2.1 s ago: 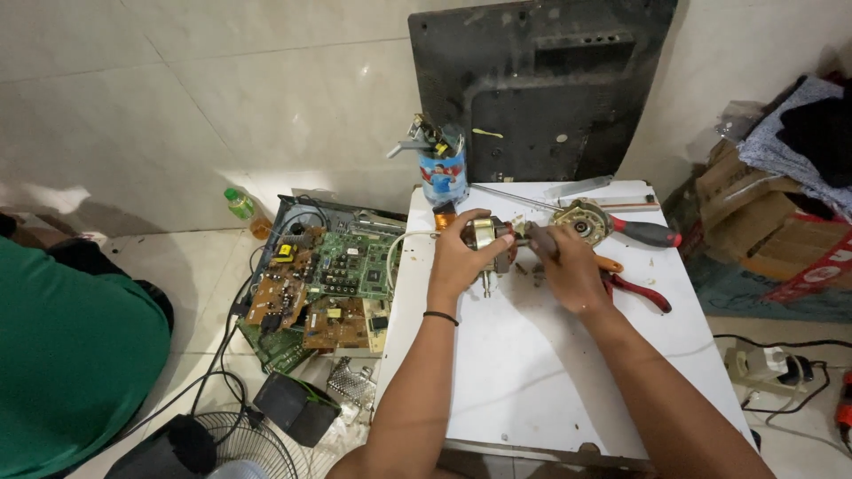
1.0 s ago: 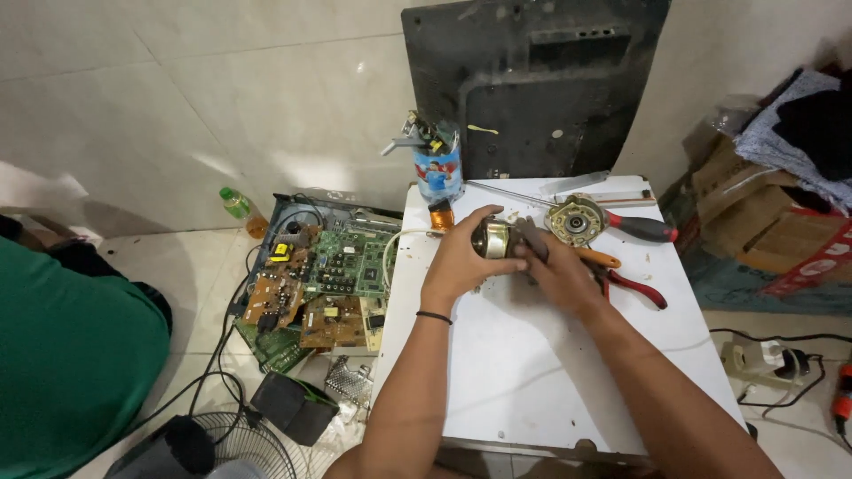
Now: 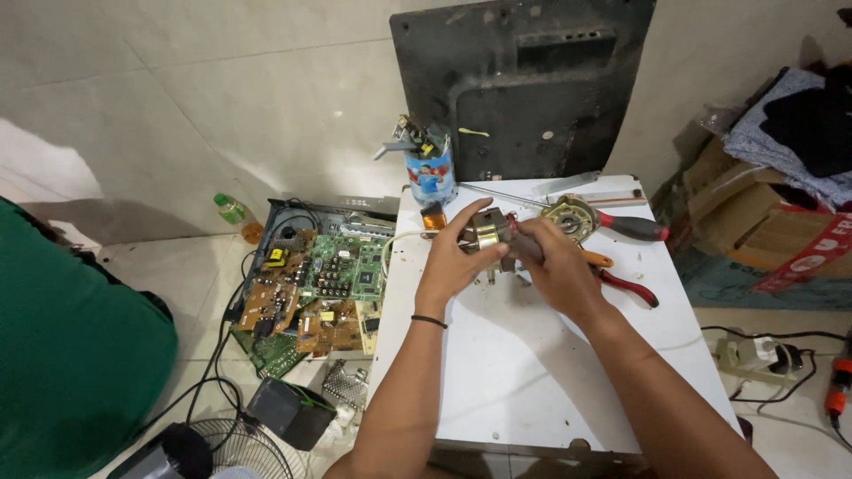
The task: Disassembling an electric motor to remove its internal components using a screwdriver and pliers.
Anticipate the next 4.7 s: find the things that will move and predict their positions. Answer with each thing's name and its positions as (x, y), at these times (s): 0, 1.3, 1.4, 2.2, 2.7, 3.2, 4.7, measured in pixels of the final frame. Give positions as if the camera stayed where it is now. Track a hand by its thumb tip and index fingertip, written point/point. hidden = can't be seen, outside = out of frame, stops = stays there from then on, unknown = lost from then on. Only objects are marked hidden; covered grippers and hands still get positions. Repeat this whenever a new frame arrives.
electric motor body with shaft and copper windings: (489, 236) (479, 233) (479, 233) (487, 231) (486, 230) (486, 236) (462, 232)
folded brown sandpaper: (524, 245) hidden hidden (518, 275) stops
left hand: (513, 249)/(492, 200) (497, 233)/(487, 204) (494, 230)/(487, 203) (498, 233)/(487, 205) (519, 258)/(488, 203) (520, 254)/(492, 206) (471, 224)/(461, 202)
right hand: (514, 253)/(512, 236) (497, 259)/(503, 233) (498, 260)/(505, 233) (510, 250)/(515, 227) (505, 263)/(508, 224) (506, 272)/(506, 231) (566, 229)/(594, 200)

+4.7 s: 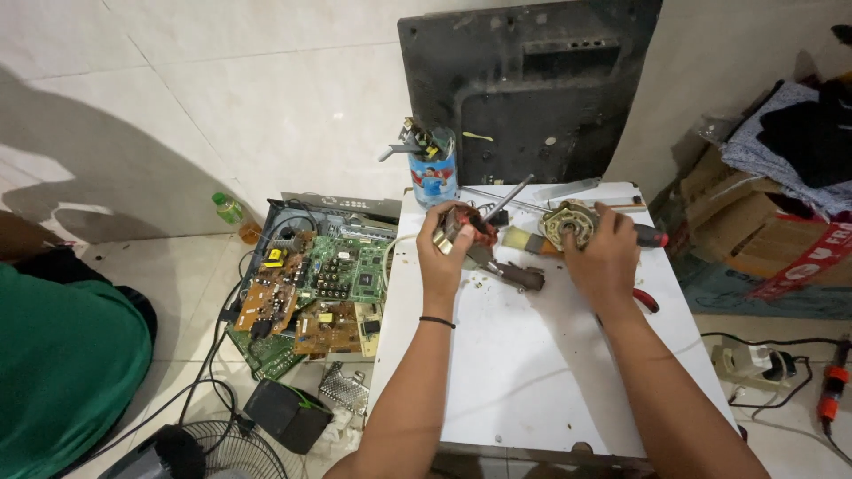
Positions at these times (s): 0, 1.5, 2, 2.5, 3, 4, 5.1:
electric motor body with shaft and copper windings: (465, 234) (462, 236) (484, 235) (494, 241) (496, 244) (502, 249) (507, 248)
round metal motor end cap: (568, 225) (559, 218) (571, 217) (567, 218) (567, 216) (553, 226) (530, 236)
left hand: (474, 227)/(464, 205) (461, 221)/(462, 209) (516, 249)/(480, 203) (514, 257)/(498, 212) (513, 257)/(500, 214) (518, 262)/(508, 218) (532, 267)/(514, 209)
right hand: (566, 233)/(595, 205) (600, 193)/(564, 193) (598, 203)/(576, 191) (568, 214)/(571, 193) (596, 203)/(579, 196) (556, 213)/(553, 204) (525, 242)/(529, 208)

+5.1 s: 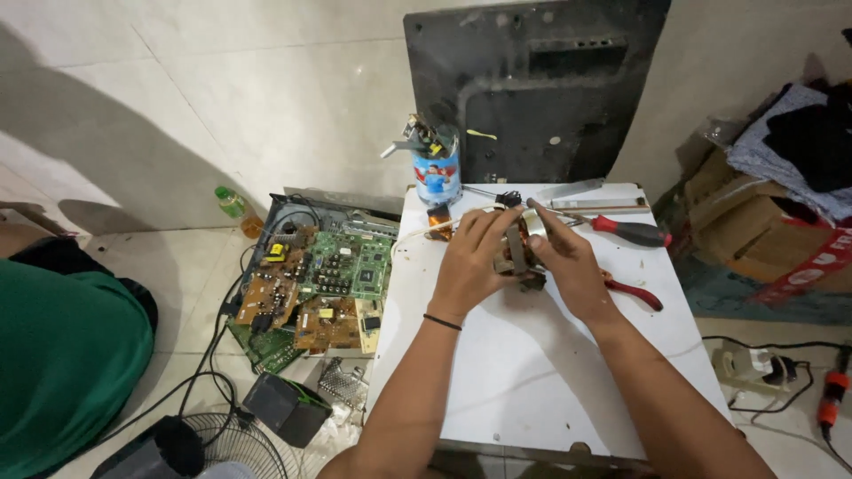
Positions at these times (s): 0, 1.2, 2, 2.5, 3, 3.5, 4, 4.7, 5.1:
electric motor body with shaft and copper windings: (513, 247) (519, 246) (507, 240) (502, 242) (500, 243) (502, 249) (499, 253) (500, 262) (500, 262)
round metal motor end cap: (535, 236) (545, 235) (537, 236) (525, 233) (523, 238) (522, 244) (521, 251) (519, 259) (520, 260)
left hand: (537, 267)/(520, 209) (525, 274)/(513, 212) (534, 253)/(510, 217) (535, 272)/(498, 204) (501, 239)/(493, 205) (486, 236)/(491, 208) (475, 232)/(489, 215) (477, 246)/(494, 227) (478, 246)/(493, 226)
right hand: (530, 242)/(534, 207) (500, 274)/(539, 204) (507, 283)/(538, 202) (534, 235)/(526, 200) (537, 237)/(532, 202) (533, 240)/(530, 204) (530, 243)/(525, 210) (529, 246)/(525, 210) (521, 251)/(520, 212)

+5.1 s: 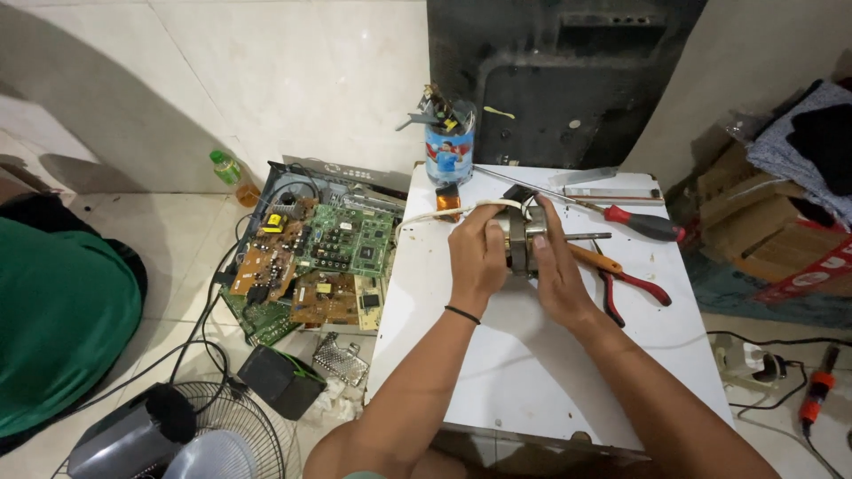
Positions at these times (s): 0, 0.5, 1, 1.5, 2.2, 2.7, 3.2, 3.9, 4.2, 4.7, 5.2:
electric motor body with shaft and copper windings: (514, 242) (516, 240) (521, 228) (525, 220) (517, 215) (513, 225) (509, 234) (510, 231) (518, 242) (523, 246) (518, 253)
round metal motor end cap: (535, 241) (540, 239) (541, 233) (539, 214) (517, 204) (518, 208) (516, 217) (518, 215) (525, 219) (530, 220) (519, 227)
left hand: (493, 224)/(509, 204) (495, 223)/(513, 218) (506, 202)/(518, 202) (565, 238)/(520, 190) (510, 196)/(485, 183) (479, 192)/(496, 182) (470, 198)/(496, 197) (474, 197)/(498, 197) (510, 207)/(524, 204) (520, 217)/(534, 204) (500, 207)/(525, 211)
right hand: (539, 232)/(538, 191) (526, 253)/(539, 202) (506, 265)/(554, 193) (526, 255)/(548, 177) (549, 230)/(580, 189) (501, 265)/(535, 197) (496, 274)/(532, 213) (512, 258)/(529, 208) (539, 236)/(532, 199) (538, 236)/(537, 204) (532, 237)/(531, 214)

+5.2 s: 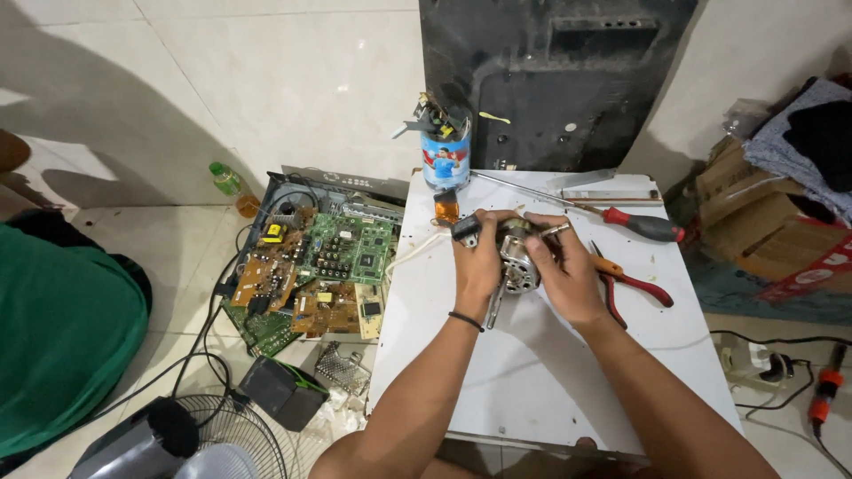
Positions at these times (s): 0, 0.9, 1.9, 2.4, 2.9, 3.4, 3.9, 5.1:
electric motor body with shaft and copper windings: (516, 258) (507, 240) (510, 240) (509, 242) (519, 245) (482, 223) (483, 223) (499, 230)
round metal motor end cap: (516, 233) (518, 225) (521, 225) (518, 228) (519, 238) (483, 216) (483, 217) (499, 226)
folded brown sandpaper: hidden hidden hidden hidden hidden (522, 261) (571, 221) (569, 230)
left hand: (498, 213)/(522, 217) (473, 200)/(503, 203) (480, 208)/(504, 207) (483, 200)/(511, 205) (532, 221)/(517, 215) (483, 198)/(466, 196) (486, 200)/(466, 198) (503, 209)/(482, 204)
right hand: (530, 243)/(528, 219) (500, 273)/(521, 223) (506, 270)/(525, 224) (502, 275)/(521, 227) (534, 240)/(548, 207) (526, 259)/(528, 251) (570, 233)/(580, 224) (540, 241)/(542, 234)

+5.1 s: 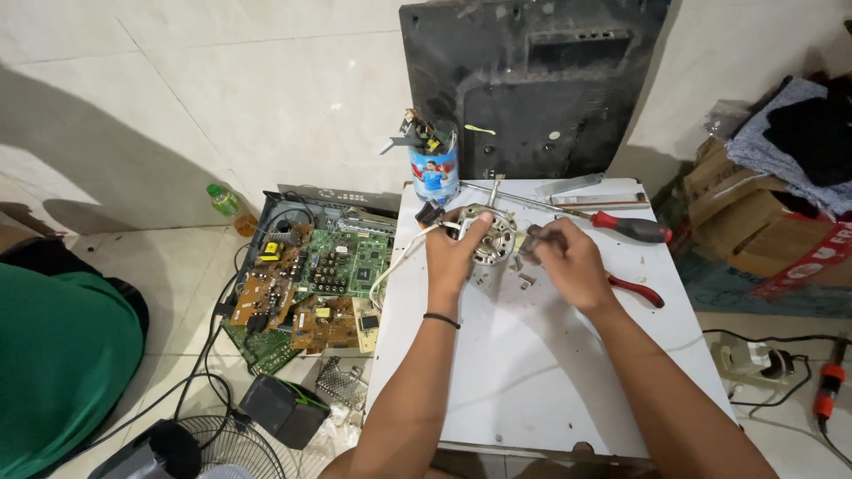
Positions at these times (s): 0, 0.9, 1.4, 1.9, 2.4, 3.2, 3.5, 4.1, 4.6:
electric motor body with shaft and copper windings: (487, 238) (519, 246) (482, 269) (493, 273) (504, 273) (506, 268) (507, 271) (504, 280) (501, 286)
round metal motor end cap: (487, 234) (519, 241) (482, 250) (493, 253) (507, 243) (508, 240) (506, 242) hidden hidden
left hand: (490, 217)/(471, 214) (501, 228)/(489, 283) (439, 198)/(456, 216) (484, 213)/(481, 215) (521, 243)/(520, 228) (524, 239)/(519, 232) (520, 240)/(514, 233) (514, 235)/(507, 242) (510, 246)/(505, 233)
right hand: (530, 247)/(532, 240) (520, 246)/(525, 248) (492, 294)/(498, 248) (550, 233)/(540, 227) (554, 241)/(546, 220) (537, 225)/(531, 216) (528, 239)/(524, 230) (529, 240)/(524, 237) (547, 238)/(537, 238)

